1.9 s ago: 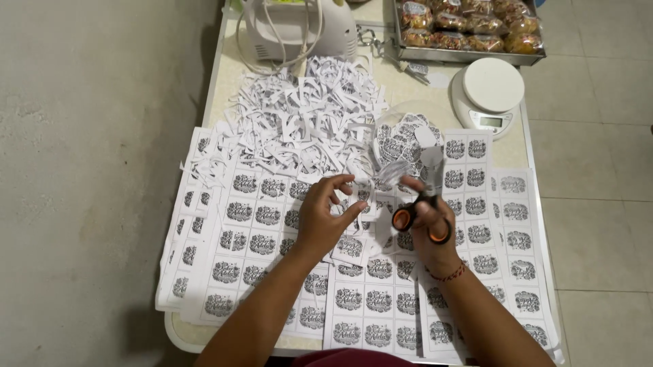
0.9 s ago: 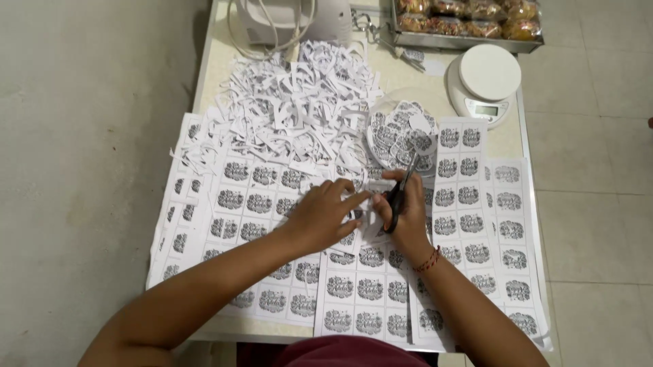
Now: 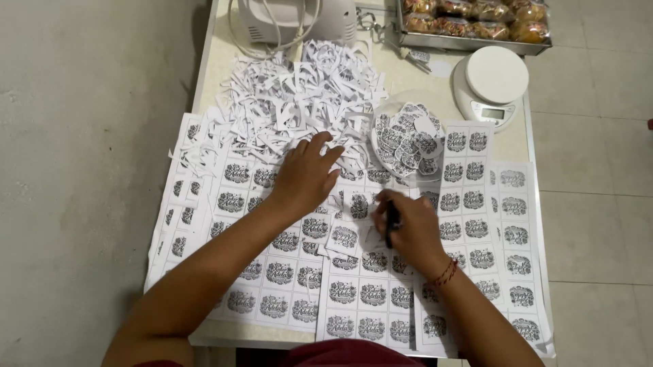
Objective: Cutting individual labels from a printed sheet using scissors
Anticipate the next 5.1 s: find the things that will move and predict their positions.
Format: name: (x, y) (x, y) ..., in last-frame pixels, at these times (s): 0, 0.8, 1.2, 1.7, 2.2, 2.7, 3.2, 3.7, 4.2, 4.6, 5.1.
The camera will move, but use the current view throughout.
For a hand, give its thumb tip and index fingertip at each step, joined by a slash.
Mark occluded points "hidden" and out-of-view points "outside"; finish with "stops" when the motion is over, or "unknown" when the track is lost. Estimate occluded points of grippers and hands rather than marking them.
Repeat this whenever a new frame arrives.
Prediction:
black and orange scissors: (391, 216) (415, 198) (415, 197) (411, 199) (380, 219) (380, 215) (380, 214) (378, 216) (378, 216) (378, 216) (393, 198)
printed paper label: (358, 206) (365, 208) (371, 197) (363, 199) (341, 186) (346, 186) (346, 185) (344, 189) (345, 194) (349, 199) (338, 181)
left hand: (334, 171)/(338, 151) (360, 202)/(358, 202) (360, 192)/(363, 191) (370, 201)/(370, 194) (353, 183)/(351, 186) (356, 186)/(354, 189) (357, 184)/(354, 187) (343, 181)/(345, 189) (352, 185)/(355, 190) (357, 188)/(358, 194) (330, 173)/(344, 176)
right hand: (372, 217)/(376, 197) (384, 199)/(398, 185) (382, 203)/(396, 184) (383, 208)/(388, 187) (367, 246)/(357, 225) (366, 241)/(359, 222) (364, 242)/(361, 225) (361, 242)/(361, 226) (360, 243)/(361, 225) (361, 243)/(365, 229) (372, 215)/(373, 195)

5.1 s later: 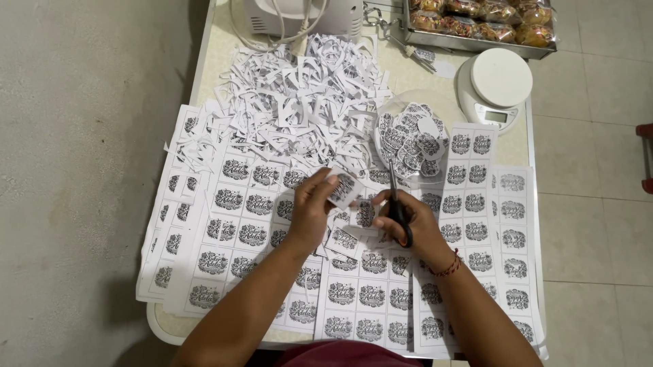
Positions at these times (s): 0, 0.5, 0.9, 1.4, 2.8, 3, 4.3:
black and orange scissors: (396, 207) (396, 210) (384, 223) (383, 221) (410, 207) stops
printed paper label: (342, 188) (350, 180) (351, 191) (360, 200) (367, 202) (370, 198) (366, 212)
left hand: (334, 180)/(348, 183) (349, 186)/(349, 176) (358, 190)/(348, 190) (374, 200)/(367, 202) (368, 208)/(364, 205) (371, 204)/(368, 202) (378, 210)/(376, 212)
right hand: (374, 223)/(375, 202) (368, 231)/(376, 205) (365, 244)/(364, 220) (367, 241)/(368, 222) (386, 224)/(384, 197) (391, 218)/(389, 192) (400, 223)/(390, 202)

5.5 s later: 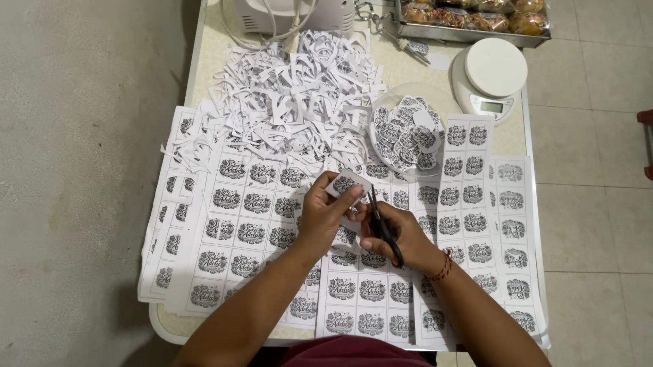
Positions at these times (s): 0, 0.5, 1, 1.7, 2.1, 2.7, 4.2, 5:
left hand: (357, 189)/(350, 186) (363, 194)/(357, 192) (357, 190)/(354, 188) (352, 188)/(352, 189) (351, 189)/(352, 190) (352, 187)/(354, 190) (356, 192)/(359, 191) (362, 195)/(358, 203)

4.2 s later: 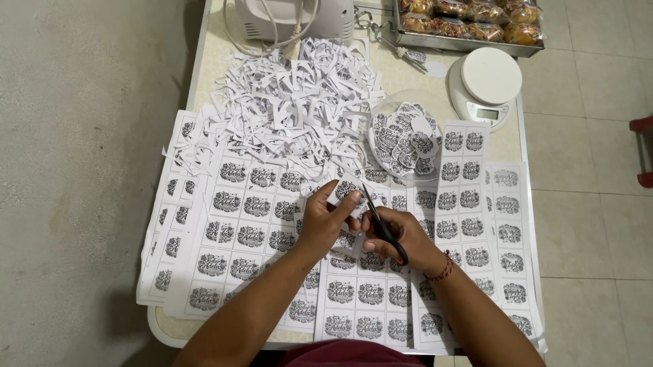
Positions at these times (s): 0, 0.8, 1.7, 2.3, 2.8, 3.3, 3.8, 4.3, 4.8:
printed paper label: (350, 195) (353, 198) (357, 203) (361, 211) (363, 213) (366, 213) (361, 210) (359, 205) (356, 203)
left hand: (356, 195)/(358, 193) (361, 197)/(357, 205) (363, 201)/(357, 211) (372, 203)/(365, 214) (376, 203)/(363, 223) (364, 201)/(364, 211) (362, 196)/(359, 208) (357, 194)/(348, 207) (351, 193)/(349, 200)

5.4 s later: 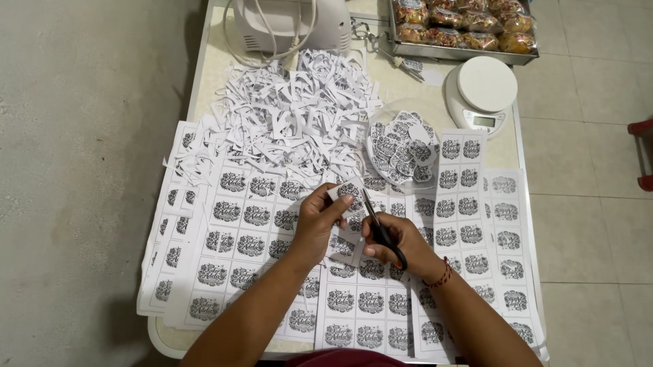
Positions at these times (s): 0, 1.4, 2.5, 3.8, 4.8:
printed paper label: (349, 197) (347, 195) (349, 199) (355, 205) (356, 209)
left hand: (349, 197)/(348, 194) (345, 194)/(345, 190) (353, 197)/(349, 203) (360, 204)/(355, 209) (363, 207)/(357, 213)

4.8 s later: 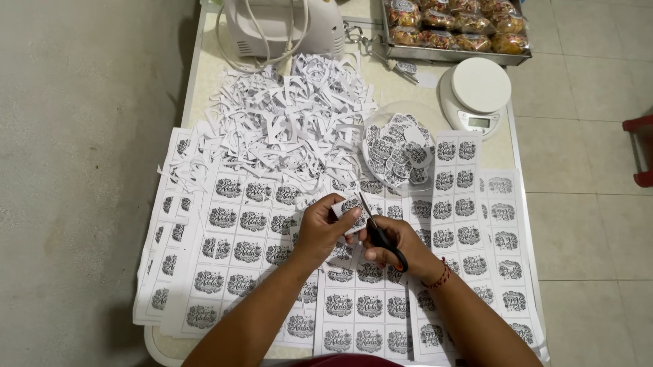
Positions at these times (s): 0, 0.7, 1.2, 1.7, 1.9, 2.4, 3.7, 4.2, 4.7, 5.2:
left hand: (359, 211)/(353, 216) (357, 207)/(354, 213) (352, 203)/(352, 211) (349, 200)/(349, 209) (348, 199)/(347, 208) (354, 206)/(353, 213) (350, 201)/(348, 208) (344, 196)/(346, 202) (352, 203)/(351, 207) (350, 201)/(350, 205)

